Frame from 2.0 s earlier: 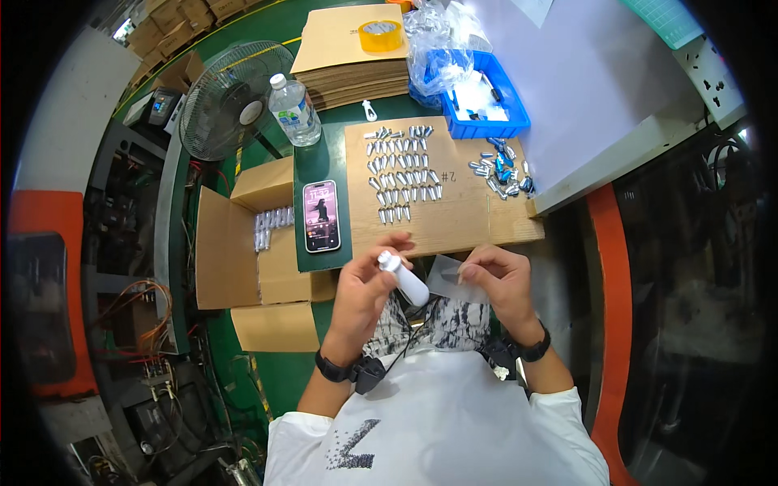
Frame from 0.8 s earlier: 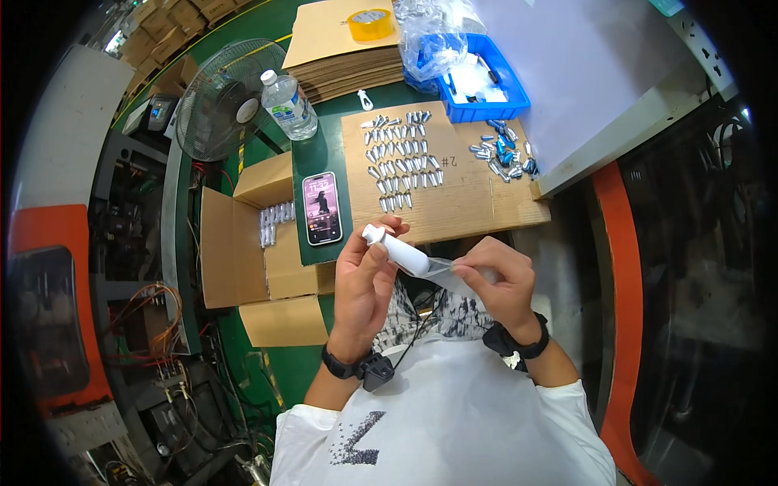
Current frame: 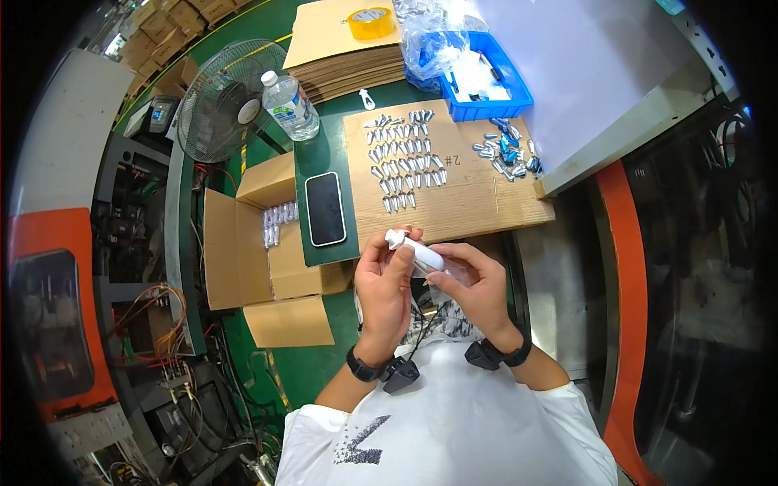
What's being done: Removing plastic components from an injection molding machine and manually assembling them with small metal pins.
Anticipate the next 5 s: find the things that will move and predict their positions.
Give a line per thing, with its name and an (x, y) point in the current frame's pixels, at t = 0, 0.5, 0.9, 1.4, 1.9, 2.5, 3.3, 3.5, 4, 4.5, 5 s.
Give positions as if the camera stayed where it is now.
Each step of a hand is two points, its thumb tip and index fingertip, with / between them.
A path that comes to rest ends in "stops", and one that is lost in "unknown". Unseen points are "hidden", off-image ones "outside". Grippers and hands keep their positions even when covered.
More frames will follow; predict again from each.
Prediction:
white plastic handle: (417, 252) (433, 259) (429, 256) (427, 269) (401, 274) (306, 293) (279, 243) (282, 233) stops
small clear plastic bag: (445, 267) (437, 262) (431, 262) (428, 272) (402, 275) (307, 294) (279, 243) (282, 233) stops
left hand: (402, 246)/(397, 227) (410, 251)/(416, 235) (438, 276)/(426, 236) (447, 294)/(436, 249) (424, 286)/(421, 266) (333, 296)/(325, 280) (291, 245)/(287, 240) (286, 238)/(282, 232) (285, 242)/(280, 243) (279, 238)/(276, 239) (280, 275)/(280, 274)
right hand: (430, 280)/(434, 248) (426, 268)/(426, 244) (429, 257)/(428, 237) (427, 253)/(423, 243) (402, 261)/(399, 257) (318, 281)/(310, 270) (451, 237)/(449, 231) (439, 244)/(437, 240) (437, 249)/(434, 244) (430, 250)/(425, 245) (436, 236)/(431, 232)

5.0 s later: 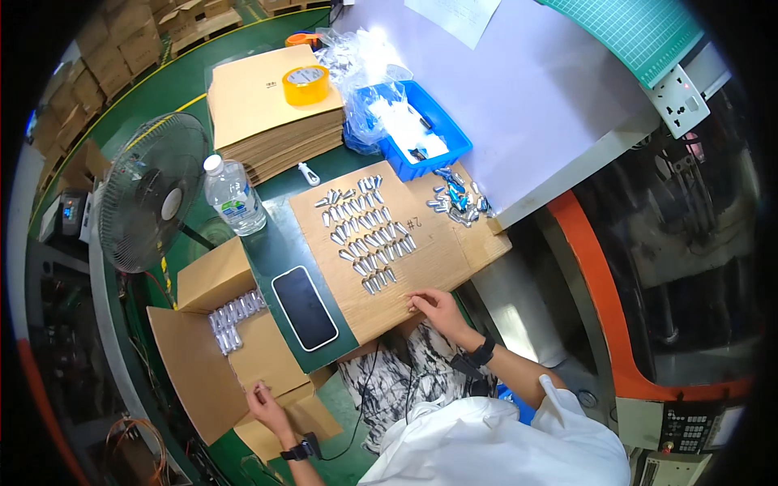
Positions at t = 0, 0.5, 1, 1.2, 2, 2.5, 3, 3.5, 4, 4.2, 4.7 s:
tapered silver metal piece: hidden hidden hidden (474, 219) (480, 329) (480, 331) (481, 336) (483, 339) (486, 342) (490, 351) (484, 347)
left hand: (261, 384)/(259, 382) (310, 418)/(306, 415) outside (367, 407)/(362, 404) (455, 337)/(452, 334) (456, 343)/(458, 338) (455, 346)/(455, 343) (458, 349)/(458, 343) (458, 352)/(455, 348) (463, 360)/(461, 355) (458, 357)/(454, 354)
right hand: (415, 299)/(407, 297) (451, 245)/(451, 241) (458, 221)/(460, 218) (464, 220)/(466, 215) (459, 317)/(455, 316) (461, 322)/(456, 320) (462, 324)/(458, 322) (464, 324)/(461, 323) (466, 328)/(466, 323) (471, 336)/(469, 331) (465, 338)/(466, 329)

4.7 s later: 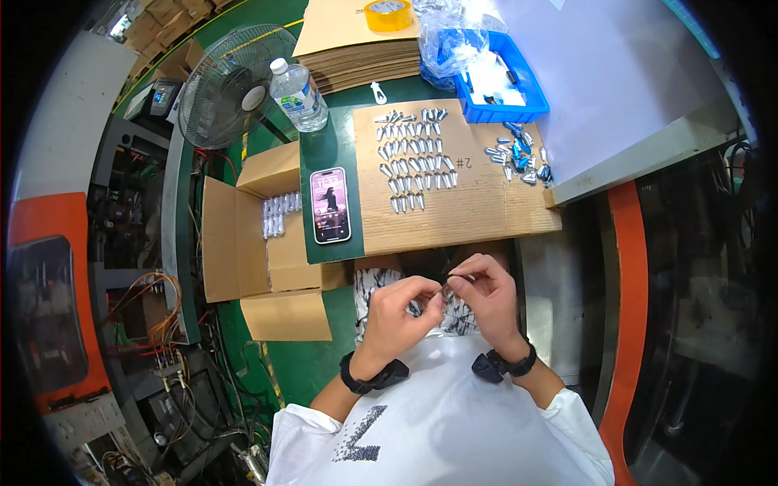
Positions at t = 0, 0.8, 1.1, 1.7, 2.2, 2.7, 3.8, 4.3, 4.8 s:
tapered silver metal piece: (447, 288) (439, 288) (451, 270) (433, 212) (428, 202) stops
blue protective film: hidden (438, 294) (442, 283) (409, 269) (395, 273) (389, 273) (414, 277) hidden hidden
left hand: (436, 298)/(434, 294) (430, 295)/(433, 293) (429, 288)/(433, 287) (398, 275)/(402, 277) (386, 278)/(388, 280) (380, 279)/(384, 280) (410, 278)/(411, 279) (415, 286)/(423, 282) (418, 289)/(430, 286)
right hand: (451, 282)/(456, 273) (443, 304)/(439, 282) (456, 284)/(448, 265) (443, 218)/(442, 214) (437, 198)/(443, 193) (491, 168)/(494, 166) (434, 274)/(424, 266) (435, 285)/(425, 274) (443, 285)/(434, 274)

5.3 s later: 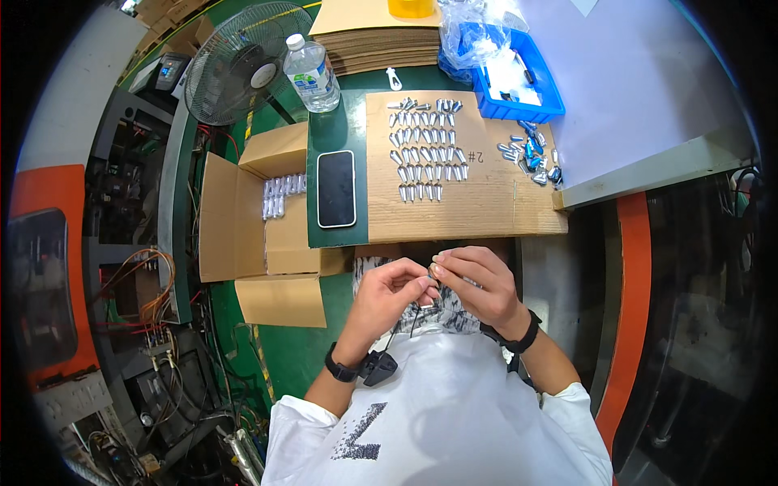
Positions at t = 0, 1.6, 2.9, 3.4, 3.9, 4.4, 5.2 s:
tapered silver metal piece: (434, 272) (459, 251) (447, 193) stops
tapered silver metal piece: hidden hidden hidden (508, 156) (432, 261) (445, 274) (432, 284)
blue protective film: hidden (444, 264) (399, 262) (412, 261) (430, 266) (433, 269) (437, 275)
left hand: (426, 280)/(433, 280) (430, 273)/(438, 273) (390, 267)/(394, 269) (403, 267)/(406, 269) (423, 270)/(427, 272) (437, 273)/(444, 276) (433, 278)/(437, 276)
right hand: (449, 280)/(441, 267) (467, 254)/(455, 241) (491, 165)/(492, 162) (511, 161)/(512, 159) (451, 267)/(444, 258) (454, 276)/(451, 267) (451, 281)/(445, 271)

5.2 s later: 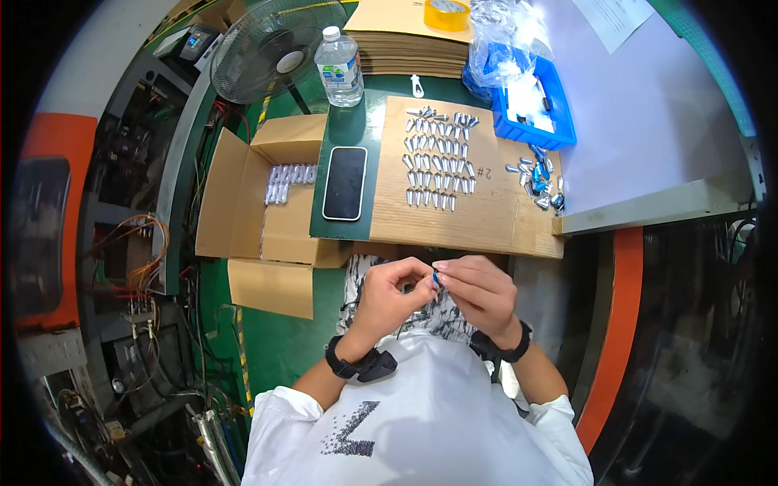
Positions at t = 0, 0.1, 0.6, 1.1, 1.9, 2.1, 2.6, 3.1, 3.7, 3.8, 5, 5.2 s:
tapered silver metal piece: (438, 278) (439, 279) (450, 272) (451, 264) (462, 203) stops
tapered silver metal piece: hidden hidden hidden hidden hidden hidden (517, 164) (437, 247) (430, 272) (430, 272) (425, 276) (427, 281)
blue protective film: (435, 278) (436, 279) (442, 278) (435, 274) (390, 280) (391, 276) (395, 271) (422, 264) (429, 274) (429, 274) (427, 283) (426, 285)
left hand: (430, 280)/(435, 279) (430, 282)/(435, 280) (433, 283)/(436, 282) (421, 283)/(423, 283) (377, 283)/(382, 286) (379, 280)/(384, 284) (382, 275)/(385, 279) (408, 269)/(409, 270) (422, 275)/(426, 273) (422, 275)/(426, 274) (417, 282)/(422, 280) (418, 286)/(426, 283)
right hand: (448, 286)/(444, 275) (444, 291)/(441, 275) (448, 284)/(444, 265) (462, 266)/(450, 253) (466, 201)/(472, 200) (468, 201)/(473, 199) (512, 172)/(513, 170) (452, 259)/(445, 246) (440, 283)/(436, 267) (439, 282)/(436, 267) (435, 287)/(433, 272) (434, 291)/(433, 276)

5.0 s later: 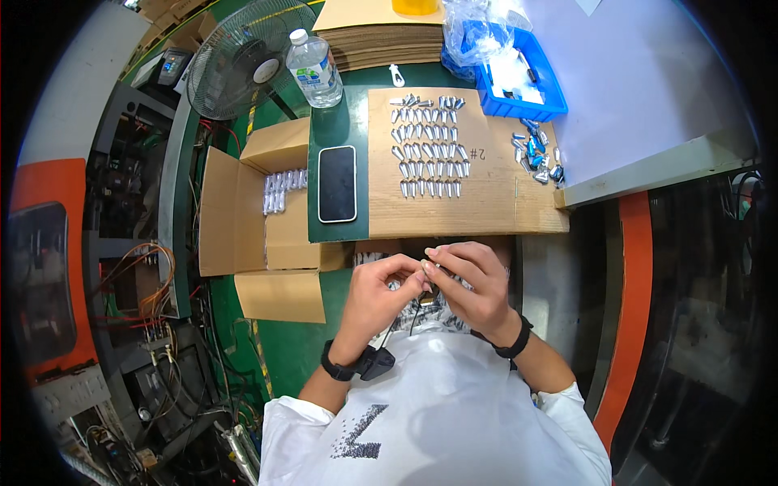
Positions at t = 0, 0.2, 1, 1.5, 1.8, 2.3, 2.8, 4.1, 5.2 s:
tapered silver metal piece: (427, 270) (429, 275) (440, 281) (475, 235) (472, 192) stops
left hand: (420, 277)/(425, 273) (421, 281)/(428, 277) (426, 288)/(432, 284) (416, 278)/(422, 277) (414, 284)/(419, 285) (406, 277)/(411, 277) (435, 286)/(438, 284) (519, 316)/(519, 313) (448, 31)/(440, 28)
right hand: (439, 279)/(434, 266) (438, 284)/(434, 270) (442, 293)/(436, 269) (482, 233)/(470, 222) (471, 189)/(479, 185) (463, 214)/(464, 207) (449, 285)/(456, 273) (517, 327)/(526, 317) (567, 352)/(575, 345)

